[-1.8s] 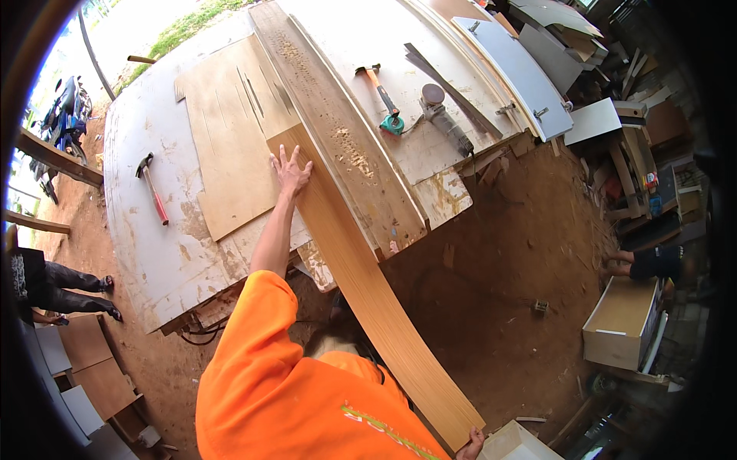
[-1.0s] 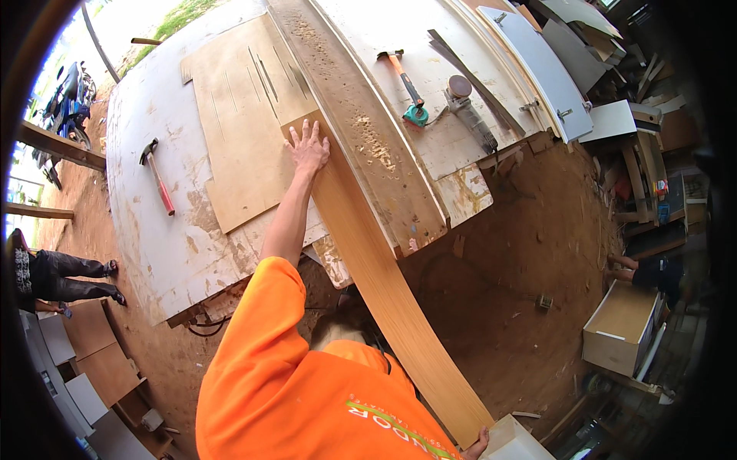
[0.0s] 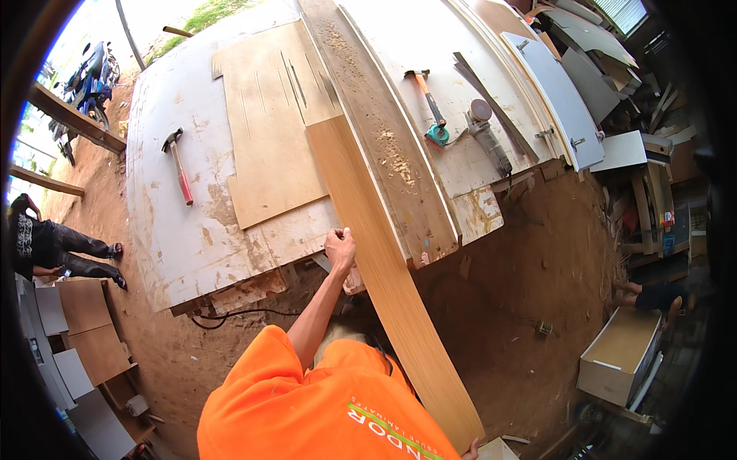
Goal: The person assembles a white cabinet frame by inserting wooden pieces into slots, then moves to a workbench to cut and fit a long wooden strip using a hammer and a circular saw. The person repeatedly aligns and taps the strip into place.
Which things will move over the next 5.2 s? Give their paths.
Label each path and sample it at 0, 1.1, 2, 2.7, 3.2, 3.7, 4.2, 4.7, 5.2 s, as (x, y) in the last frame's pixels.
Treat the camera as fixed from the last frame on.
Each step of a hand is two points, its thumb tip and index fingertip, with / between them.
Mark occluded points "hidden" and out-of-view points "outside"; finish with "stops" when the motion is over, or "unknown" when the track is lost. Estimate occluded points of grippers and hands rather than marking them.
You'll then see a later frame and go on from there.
long wood-grain laminate strip: (382, 267) (382, 260) (378, 244) (381, 247) (386, 242) (380, 229) (358, 206) (352, 184) (344, 175)
left hand: (348, 228)/(343, 235) (339, 203)/(340, 214) (331, 181)/(331, 192) (332, 186)/(332, 195) (329, 176)/(331, 184) (323, 162)/(324, 168) (313, 142)/(314, 147) (302, 119)/(300, 125) (313, 123)/(301, 128)

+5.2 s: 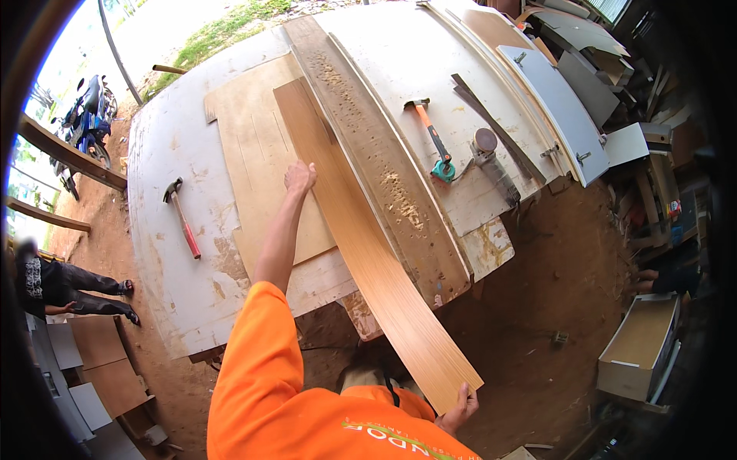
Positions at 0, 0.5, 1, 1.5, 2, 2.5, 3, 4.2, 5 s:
long wood-grain laminate strip: (351, 224) (352, 224) (356, 219) (330, 176) (316, 147) (306, 130) (300, 115) (289, 90) (276, 82)
left hand: (314, 166)/(303, 172) (366, 291)/(366, 298) (354, 265)/(355, 278) (334, 211)/(334, 225) (325, 184)/(318, 199) (334, 263)/(336, 247) (326, 221)/(333, 212) (311, 170)/(298, 162) (280, 226)/(263, 215)
right hand: (468, 384)/(461, 381) (454, 372)/(446, 368) (430, 353)/(425, 350) (387, 307)/(376, 315) (369, 275)/(367, 280) (352, 244)/(350, 249) (339, 212)/(336, 214) (417, 274)/(411, 277) (336, 90)/(340, 90)

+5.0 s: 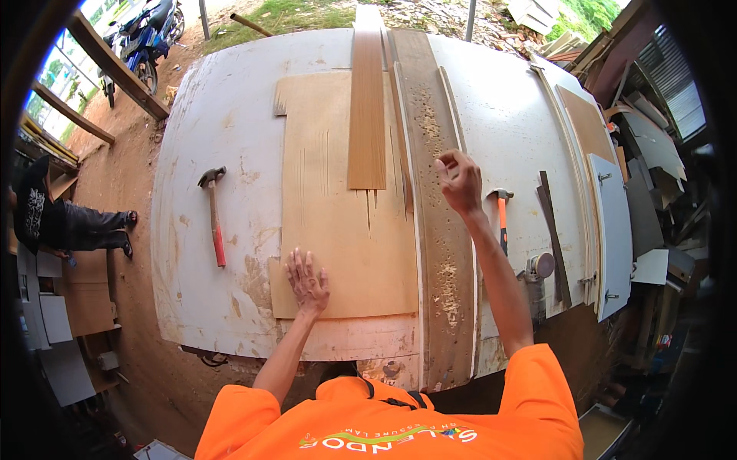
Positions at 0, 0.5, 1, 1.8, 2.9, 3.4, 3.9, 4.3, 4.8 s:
long wood-grain laminate strip: (367, 103) (367, 103) (367, 103) (367, 103) (368, 97) (352, 129) (338, 243) (337, 283) (352, 326)
thin grey laminate offcut: (389, 98) (389, 98) (388, 85) (433, 71) (516, 185) stops
left hand: (320, 268)/(307, 250) (329, 280)/(315, 261) (330, 280)/(316, 260) (331, 281)/(316, 261) (374, 179)/(343, 167) (342, 227)/(337, 226) (329, 349)/(331, 355) (347, 376)/(344, 377) (383, 404)/(387, 392)
right hand: (441, 164)/(443, 164) (404, 134)/(410, 118) (398, 133)/(411, 109) (468, 102)/(468, 103) (502, 246)/(512, 236) (431, 290)/(438, 278) (368, 312)/(364, 311) (365, 343)/(363, 334) (398, 404)/(396, 378)

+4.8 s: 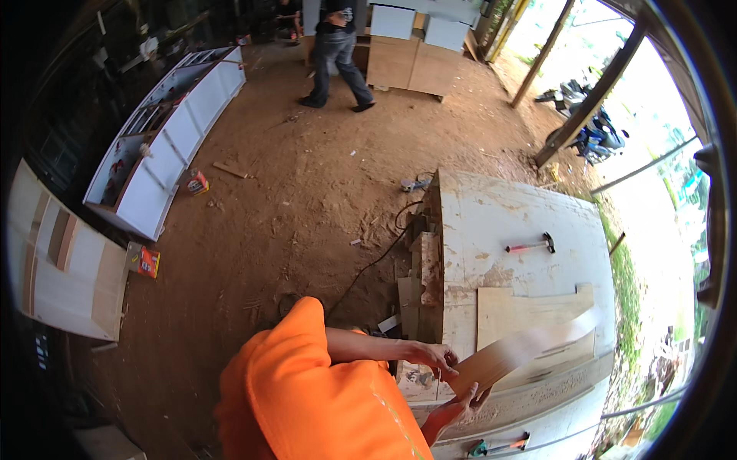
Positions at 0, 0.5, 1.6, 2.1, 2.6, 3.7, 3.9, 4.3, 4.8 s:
long wood-grain laminate strip: (518, 350) (525, 381) (446, 382) (435, 399) (442, 397) (400, 389) (394, 387) (444, 395) (438, 395)
left hand: (456, 376)/(450, 378) (406, 406)/(397, 406) (445, 361)/(432, 363) (454, 375)/(442, 372) (466, 374)/(454, 370) (485, 373)/(472, 373) (495, 372)/(481, 372) stops
right hand: (476, 387)/(488, 382) (430, 422)/(439, 418) (184, 394)/(181, 391) (138, 390)/(137, 386) (167, 415)/(165, 409) unknown

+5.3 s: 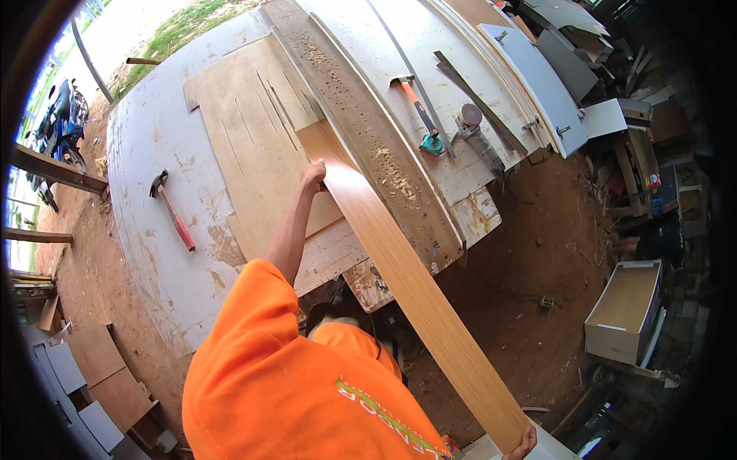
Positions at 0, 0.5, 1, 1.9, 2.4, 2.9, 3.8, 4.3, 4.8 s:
long wood-grain laminate strip: (398, 267) (385, 250) (382, 248) (369, 225) (356, 204) (346, 192) (348, 194) (343, 183) (327, 161)
left hand: (322, 158)/(327, 170) (312, 151)/(316, 159) (309, 153)/(310, 166) (302, 128)/(301, 139) (293, 110)/(289, 124) (287, 98)/(278, 108) (328, 191)/(317, 190) (311, 172)/(312, 170) (281, 124)/(284, 126)
right hand: (529, 428)/(525, 425) (519, 413)/(516, 410) (515, 408)/(511, 405) (508, 396)/(500, 393) (499, 387)/(499, 383) (492, 369)/(485, 366) (483, 357)/(476, 356) (472, 334)/(465, 332) (434, 286)/(429, 286)

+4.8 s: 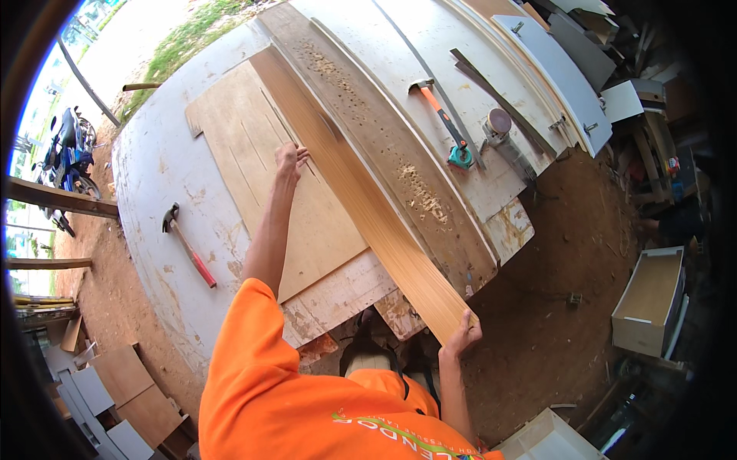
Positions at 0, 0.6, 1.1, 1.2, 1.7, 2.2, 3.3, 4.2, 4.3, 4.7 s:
long wood-grain laminate strip: (348, 184) (337, 164) (325, 148) (321, 138) (303, 115) (282, 85) (250, 123) (248, 112) stops
left hand: (293, 144)/(298, 145) (334, 210)/(340, 208) (377, 249)/(375, 250) (369, 236)/(370, 240) (340, 190)/(339, 196) (301, 139)/(302, 145) (285, 226)/(263, 221) (298, 226)/(262, 221) stops
right hand: (469, 311)/(463, 309) (442, 280)/(439, 283) (420, 246)/(416, 250) (414, 237)/(411, 243) (365, 249)/(359, 255) (425, 315)/(423, 318) (307, 100)/(313, 95) (308, 88)/(309, 75) (310, 89)/(309, 73) (307, 98)/(307, 72)

